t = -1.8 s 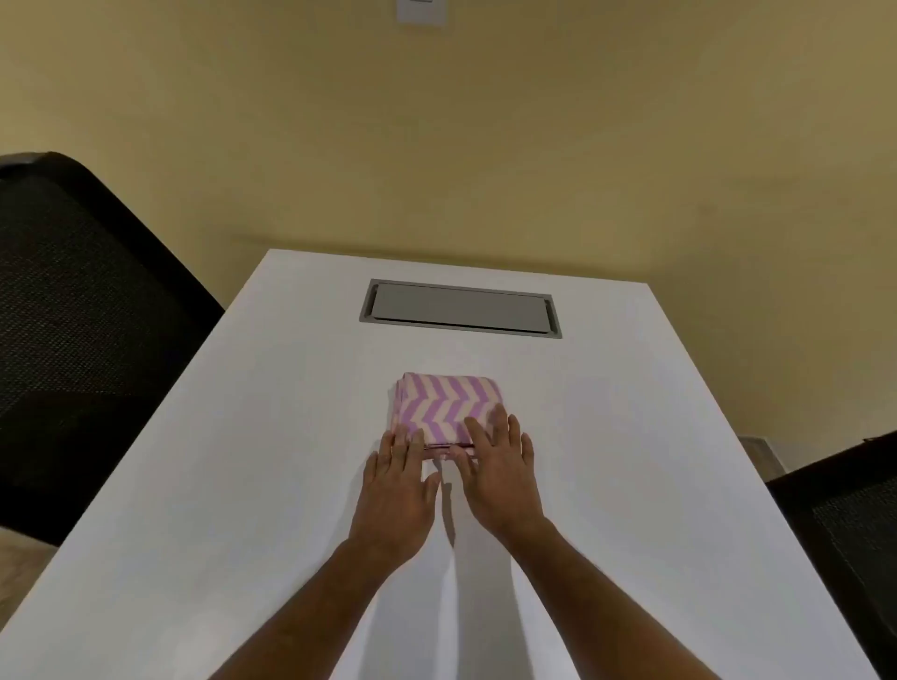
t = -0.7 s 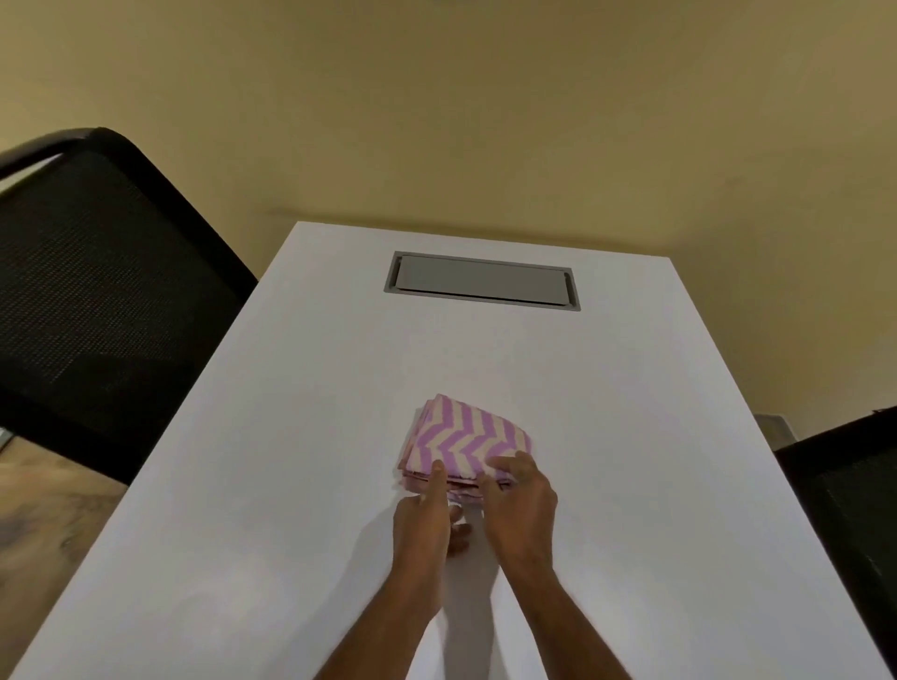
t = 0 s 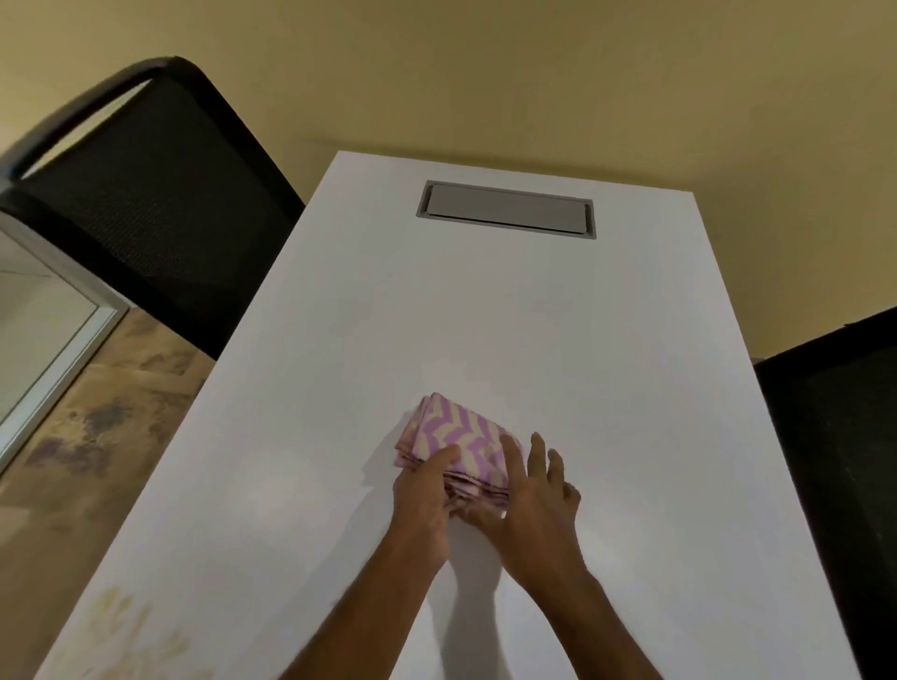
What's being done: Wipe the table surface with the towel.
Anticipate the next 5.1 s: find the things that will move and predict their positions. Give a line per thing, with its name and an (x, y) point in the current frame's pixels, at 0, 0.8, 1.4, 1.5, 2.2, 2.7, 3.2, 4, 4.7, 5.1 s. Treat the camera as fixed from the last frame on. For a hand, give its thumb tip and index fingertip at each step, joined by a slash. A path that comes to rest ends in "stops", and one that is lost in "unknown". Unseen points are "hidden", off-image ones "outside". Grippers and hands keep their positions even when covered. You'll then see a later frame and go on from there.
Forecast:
pink and white zigzag towel: (458, 444) (388, 679) outside outside outside outside outside outside outside outside
left hand: (464, 451)/(450, 450) outside/(390, 674) outside outside outside outside outside outside outside outside
right hand: (454, 493)/(505, 428) outside/(409, 638) outside outside outside outside outside outside outside outside

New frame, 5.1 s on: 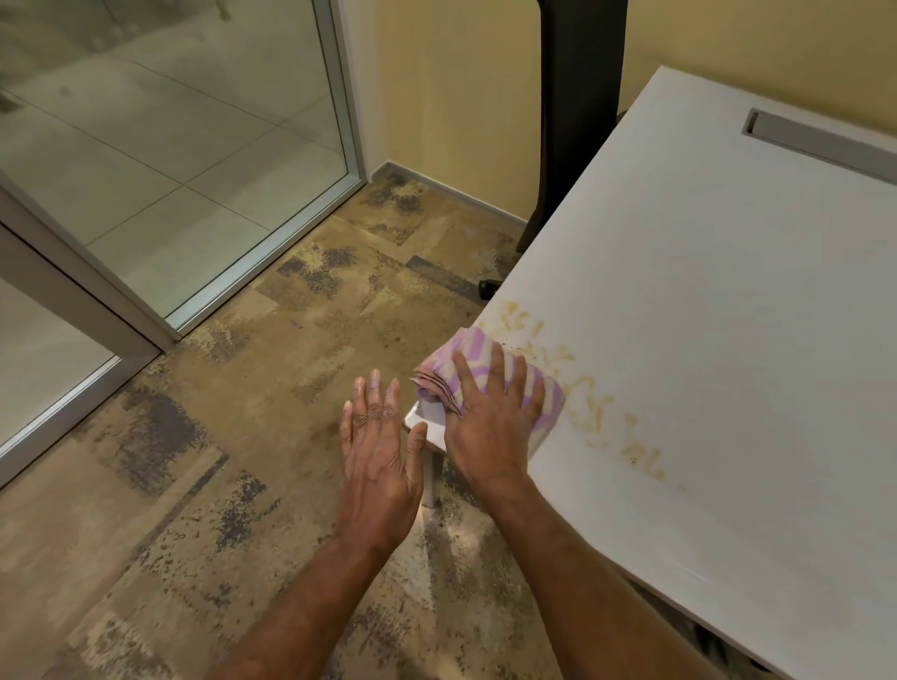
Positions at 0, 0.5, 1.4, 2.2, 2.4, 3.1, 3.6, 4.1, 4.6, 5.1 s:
pink and white zigzag towel: (488, 387) (471, 406) (663, 476) (574, 382) (569, 396) (580, 339) (512, 317) (498, 370) (564, 461) (738, 539)
left hand: (413, 423)/(389, 378) (408, 411)/(383, 371) (480, 413)/(444, 370) (478, 414)/(444, 372) (479, 414)/(446, 373) (477, 412)/(446, 369) (476, 408)/(436, 364) (467, 396)/(428, 358) (495, 421)/(456, 376) (497, 427)/(456, 386)
right hand: (441, 398)/(462, 351) (439, 441)/(428, 394) (625, 502)/(647, 457) (524, 398)/(547, 352) (533, 430)/(543, 375) (540, 348)/(563, 302) (480, 338)/(484, 293) (475, 396)/(468, 348) (540, 507)/(540, 431) (700, 575)/(733, 522)

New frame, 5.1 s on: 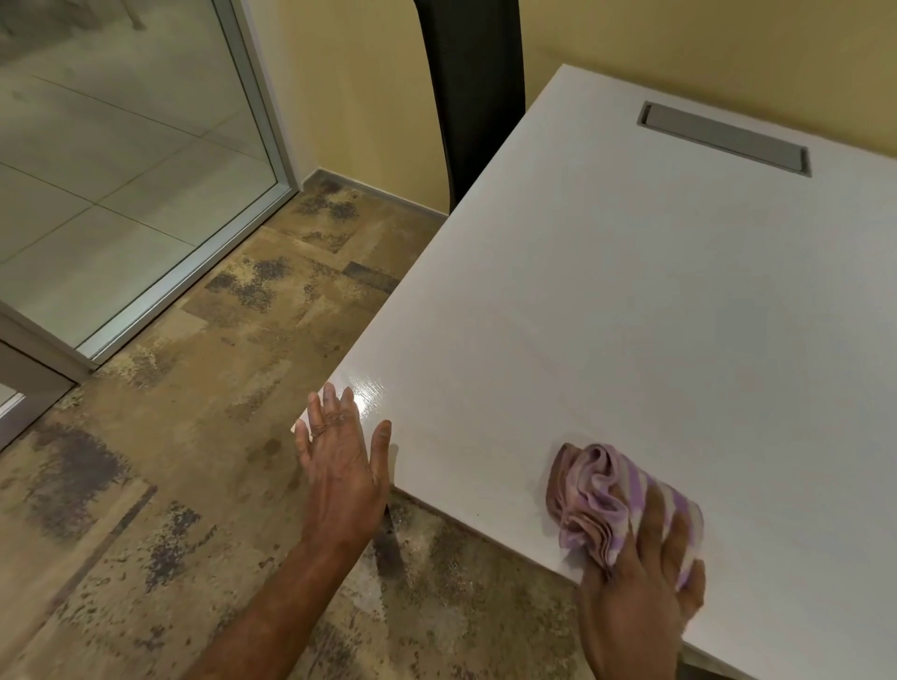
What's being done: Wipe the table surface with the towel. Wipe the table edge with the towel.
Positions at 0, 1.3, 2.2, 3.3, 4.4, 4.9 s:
pink and white zigzag towel: (621, 508) (375, 398) (454, 522) (701, 585) (682, 598) (642, 599)
left hand: (380, 424)/(343, 386) (296, 429)/(280, 386) (354, 458)/(341, 413) (434, 520)/(416, 465) (335, 509)/(324, 452) (287, 484)/(295, 427)
right hand: (587, 548)/(619, 492) (308, 410)/(344, 354) (420, 549)/(424, 501) (706, 622)/(719, 566) (668, 630)/(705, 581) (619, 616)/(672, 595)

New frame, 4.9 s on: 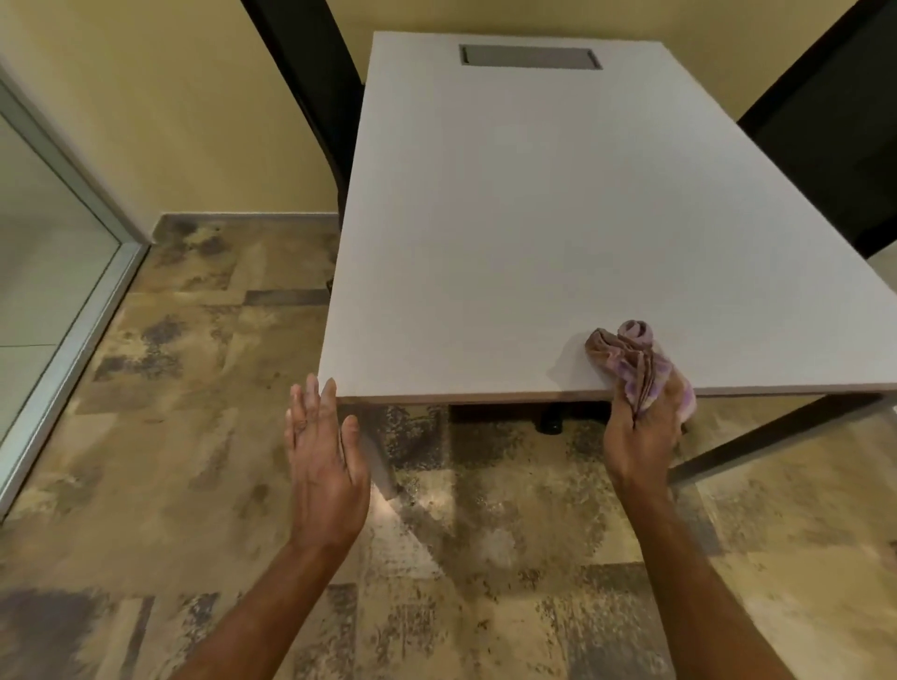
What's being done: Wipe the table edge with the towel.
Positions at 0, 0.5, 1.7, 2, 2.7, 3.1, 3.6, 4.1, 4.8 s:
pink and white zigzag towel: (639, 367) (636, 370) (651, 375) (650, 372) (558, 394) (482, 399) (397, 402) (329, 418) (292, 434)
left hand: (347, 419)/(325, 379) (341, 406)/(325, 367) (332, 420)/(304, 381) (332, 423)/(305, 383) (324, 439)/(298, 385) (315, 440)/(289, 388) (308, 435)/(286, 391) (294, 440)/(271, 399) (260, 457)/(237, 418)
right hand: (631, 385)/(655, 356) (620, 383)/(678, 368) (632, 380)/(697, 384) (626, 376)/(692, 384) (522, 397)/(598, 404) (441, 413)/(511, 393) (361, 412)/(424, 410) (308, 424)/(357, 428) (287, 446)/(264, 420)

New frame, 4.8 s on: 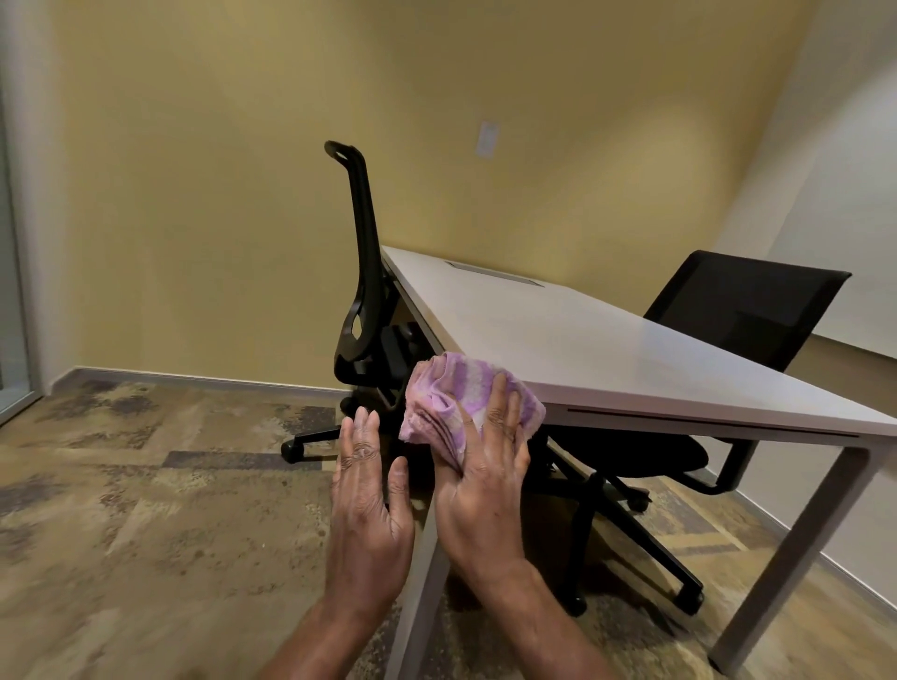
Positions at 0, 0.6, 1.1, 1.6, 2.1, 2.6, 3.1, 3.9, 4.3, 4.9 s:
pink and white zigzag towel: (469, 407) (596, 343) (600, 295) (478, 270) (423, 289) (407, 284) hidden hidden hidden (421, 330)
left hand: (398, 463)/(371, 411) (454, 492)/(430, 437) (464, 490)/(438, 437) (478, 499)/(449, 438) (475, 506)/(449, 443) (480, 479)/(449, 419) unknown
right hand: (443, 440)/(445, 380) (618, 328)/(600, 320) (603, 284)/(598, 277) (475, 251)/(467, 257) (434, 294)/(420, 266) (413, 286)/(404, 264) unknown

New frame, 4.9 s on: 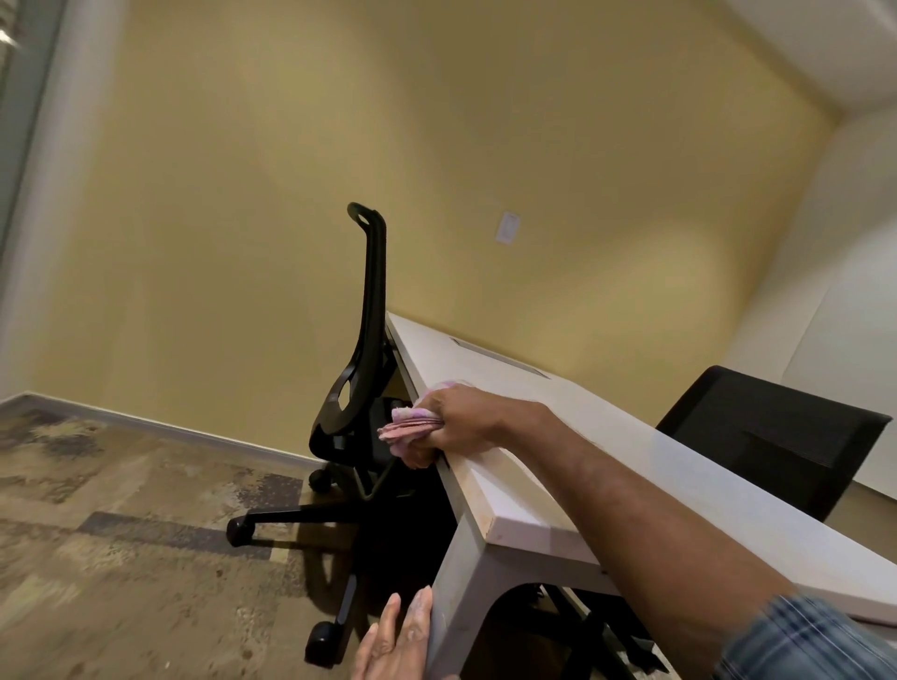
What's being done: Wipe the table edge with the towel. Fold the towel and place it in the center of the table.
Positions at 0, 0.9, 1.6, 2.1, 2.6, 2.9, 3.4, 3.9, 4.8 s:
pink and white zigzag towel: (418, 425) (458, 492) (509, 552) (565, 570) (620, 604) (642, 617) (677, 598) (635, 553) (586, 442)
left hand: (459, 610)/(445, 535) (469, 678)/(433, 581) (461, 679)/(453, 583) outside/(434, 599) outside/(431, 588) outside/(428, 584) (613, 620)/(637, 632) (650, 508)/(644, 486) (556, 407)/(581, 384)
right hand: (413, 440)/(416, 445) (434, 537)/(449, 534) (494, 608)/(471, 563) (535, 639)/(533, 578) (577, 645)/(602, 585) (608, 668)/(638, 593) (656, 643)/(715, 589) (637, 602)/(622, 512) (647, 442)/(640, 414)

